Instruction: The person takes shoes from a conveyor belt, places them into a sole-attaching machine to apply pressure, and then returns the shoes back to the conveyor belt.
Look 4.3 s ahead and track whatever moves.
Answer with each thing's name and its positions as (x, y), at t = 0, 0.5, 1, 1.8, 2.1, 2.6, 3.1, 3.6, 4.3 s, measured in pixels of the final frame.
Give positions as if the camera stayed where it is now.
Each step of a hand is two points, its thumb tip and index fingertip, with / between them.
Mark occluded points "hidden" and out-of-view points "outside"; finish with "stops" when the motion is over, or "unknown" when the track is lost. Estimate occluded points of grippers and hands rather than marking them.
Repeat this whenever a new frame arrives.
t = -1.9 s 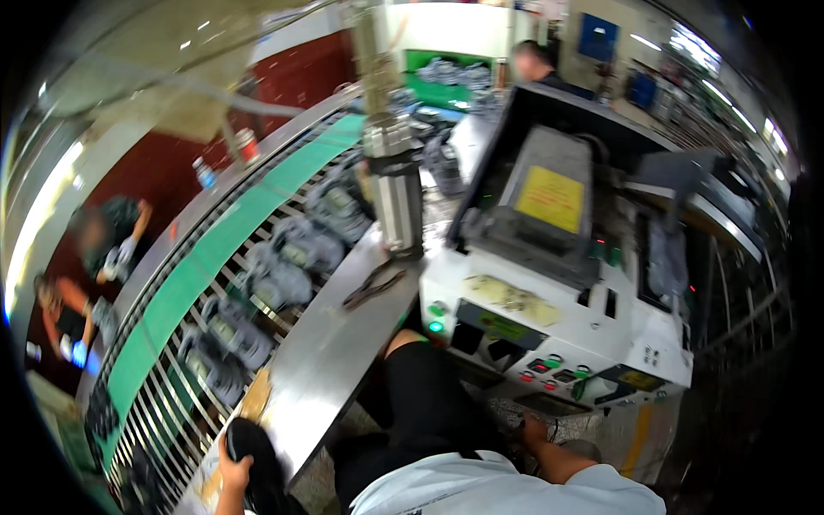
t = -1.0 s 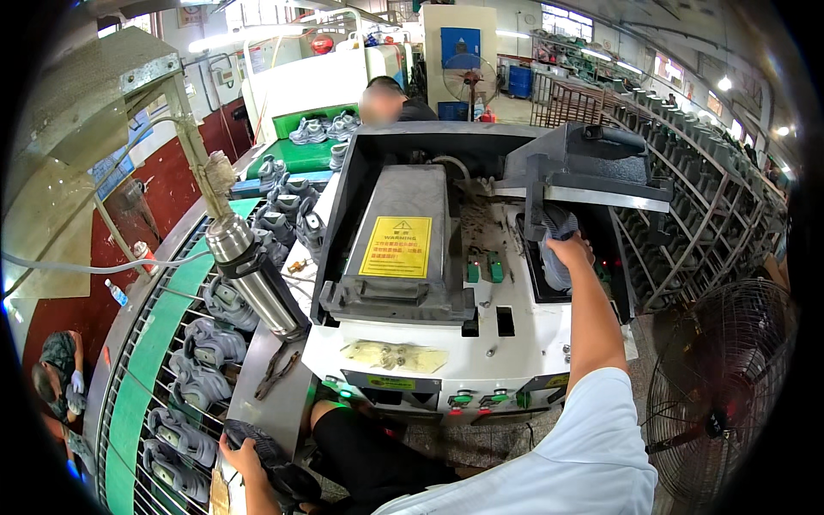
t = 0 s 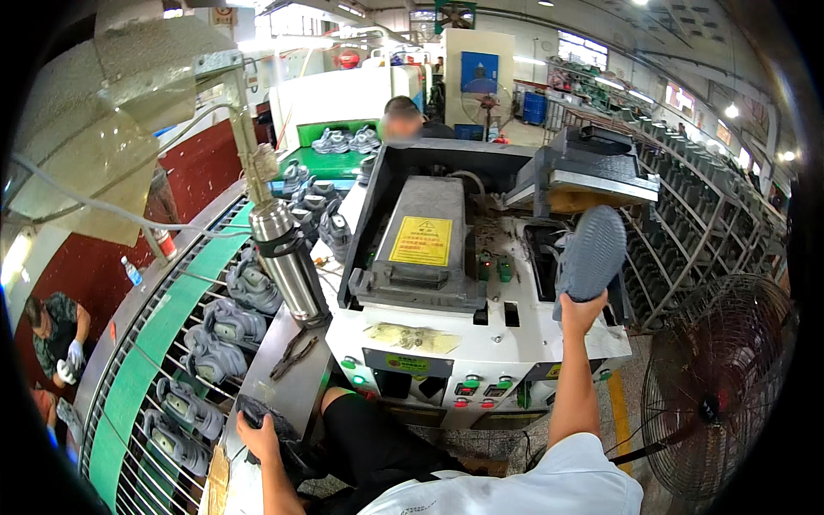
gray sneaker: (592, 257) (543, 319) outside (157, 469) (140, 473) stops
black sneaker: (277, 440) (273, 445) (273, 445) (317, 441) (488, 381) (574, 237) (554, 254) (559, 254) hidden
black sneaker: hidden hidden hidden hidden hidden hidden (472, 231) (472, 231) (392, 244)
left hand: (265, 419)/(238, 412) (368, 467)/(334, 437) outside (186, 485)/(164, 488) (194, 498)/(186, 500) (276, 442)/(275, 440) (279, 437)/(279, 437) (504, 404)/(502, 407) (268, 474)/(272, 476)
right hand: (568, 294)/(606, 286) (532, 356)/(536, 331) (286, 453)/(274, 406) (338, 440)/(323, 421) (523, 404)/(497, 376) (572, 237)/(588, 210) (546, 253)/(563, 233) (612, 380)/(606, 384) (416, 258)/(428, 232)

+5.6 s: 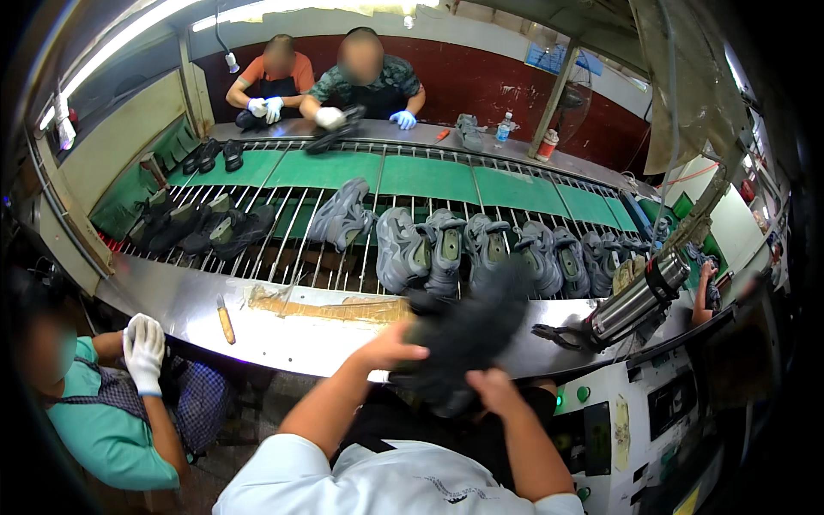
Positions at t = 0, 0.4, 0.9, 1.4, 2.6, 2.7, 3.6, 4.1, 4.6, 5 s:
gray sneaker: (341, 215) (341, 215) (341, 215) (341, 221) (273, 313) (275, 311) (607, 430) (696, 426) (679, 409) (679, 403)
black sneaker: (466, 335) (360, 321) (377, 301) (356, 269) (343, 226) (346, 227) (354, 235) stops
left hand: (423, 356)/(439, 333) (337, 331)/(334, 319) (308, 220)/(304, 217) (329, 222)/(323, 217) (270, 331)/(289, 326) (271, 329)/(290, 324) (531, 396)/(531, 404) (480, 370)/(479, 374) (481, 373)/(479, 375) (532, 392)/(528, 384)
right hand: (464, 380)/(468, 370) (384, 387)/(384, 375) (363, 390)/(386, 341) (346, 360)/(363, 305) (328, 269)/(359, 238) (331, 271)/(362, 241) (623, 458)/(623, 428) (713, 411)/(721, 415) (691, 389)/(698, 403) (666, 474)/(678, 473)

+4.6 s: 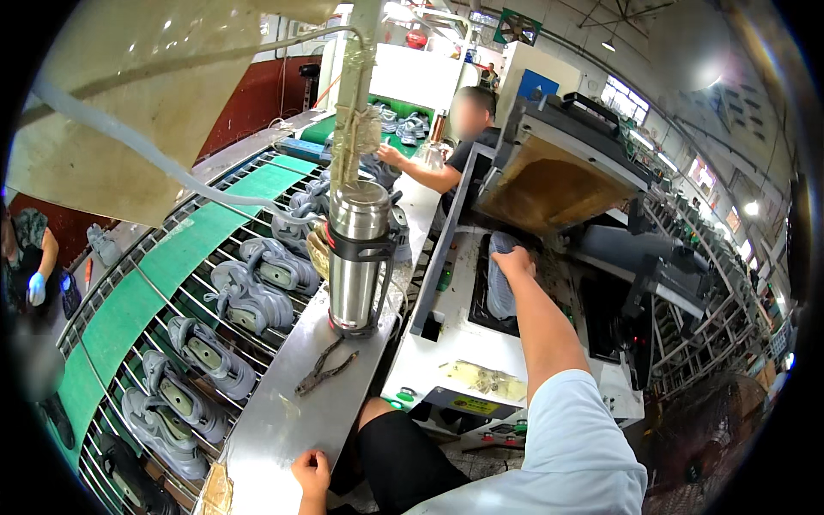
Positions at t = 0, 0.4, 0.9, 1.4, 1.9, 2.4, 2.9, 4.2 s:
black sneaker: hidden (610, 314) (600, 300) (544, 359) (379, 466) outside outside (132, 488)
left hand: (318, 454)/(320, 456) (365, 429)/(356, 418) (372, 445)/(376, 438) (318, 507)/(319, 497) outside/(336, 506) unknown
right hand: (495, 256)/(514, 253) (558, 325)/(569, 313) (601, 311)/(611, 302) (604, 330)/(620, 324) (431, 449)/(405, 431) outside (261, 507)/(257, 500) outside

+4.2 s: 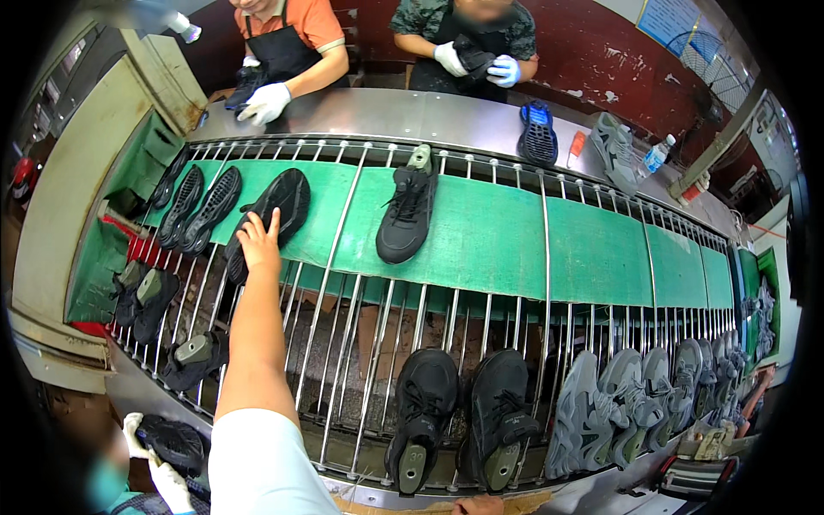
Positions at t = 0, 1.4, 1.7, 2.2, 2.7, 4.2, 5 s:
left hand: (270, 251)/(273, 206) outside unknown

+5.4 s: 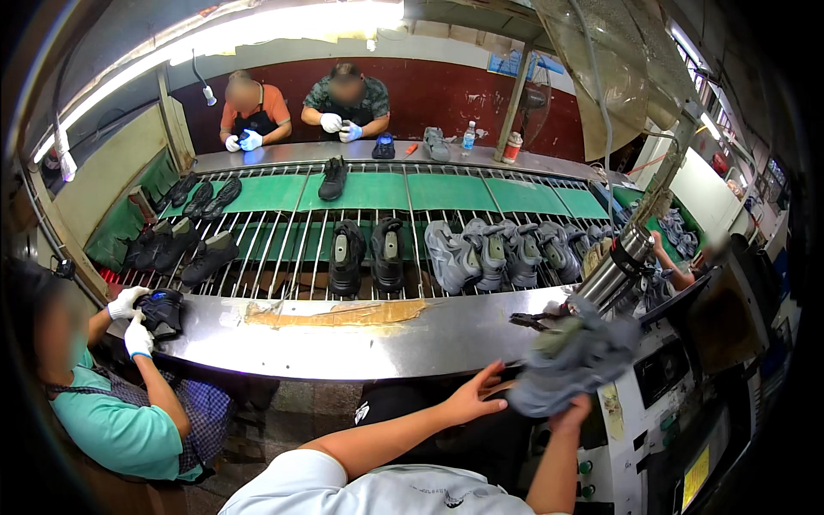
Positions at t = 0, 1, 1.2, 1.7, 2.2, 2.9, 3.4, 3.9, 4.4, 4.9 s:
gray sneaker: (573, 360) (300, 277) (299, 261) (317, 249) stops
left hand: (498, 396)/(496, 369) (309, 297)/(283, 286) (306, 277)/(285, 266) (318, 298)/(299, 283) (348, 351)/(339, 337) unknown
right hand: (573, 394)/(567, 372) (430, 353)/(435, 354) (427, 356)/(433, 358) (424, 351)/(430, 354) (447, 386)/(449, 387) (614, 440)/(615, 440) (627, 406)/(628, 406) (671, 377)/(676, 381) (666, 382)/(674, 382) (679, 441)/(685, 438)

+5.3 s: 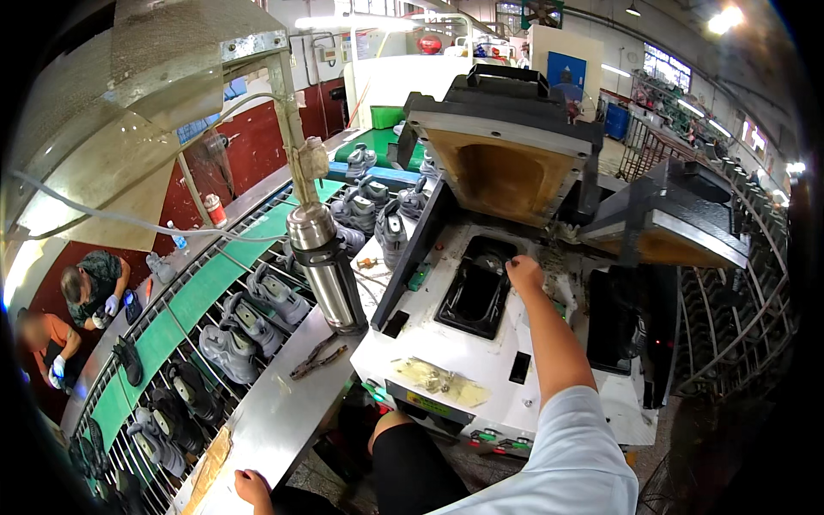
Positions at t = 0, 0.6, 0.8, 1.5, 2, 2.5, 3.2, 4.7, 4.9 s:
black sneaker: (626, 314) (626, 314) (626, 314) (626, 284) (628, 348) (249, 466) (178, 502) (146, 462) (146, 462)
black sneaker: hidden hidden hidden hidden hidden hidden hidden (103, 427) (102, 466)
left hand: (244, 471)/(247, 477) (246, 473)/(249, 480) (245, 472)/(247, 480) (252, 471)/(254, 477) (313, 471)/(313, 468) outside/(241, 489) (190, 512)/(175, 509) (170, 460)/(173, 466) (189, 513)/(194, 509)
right hand: (508, 265)/(515, 261) (503, 270)/(513, 263) (527, 274)/(534, 265) (620, 310)/(651, 289) (629, 354)/(637, 345) (278, 470)/(271, 465) (267, 455)/(259, 442) (259, 463)/(254, 451) (255, 462)/(250, 451)

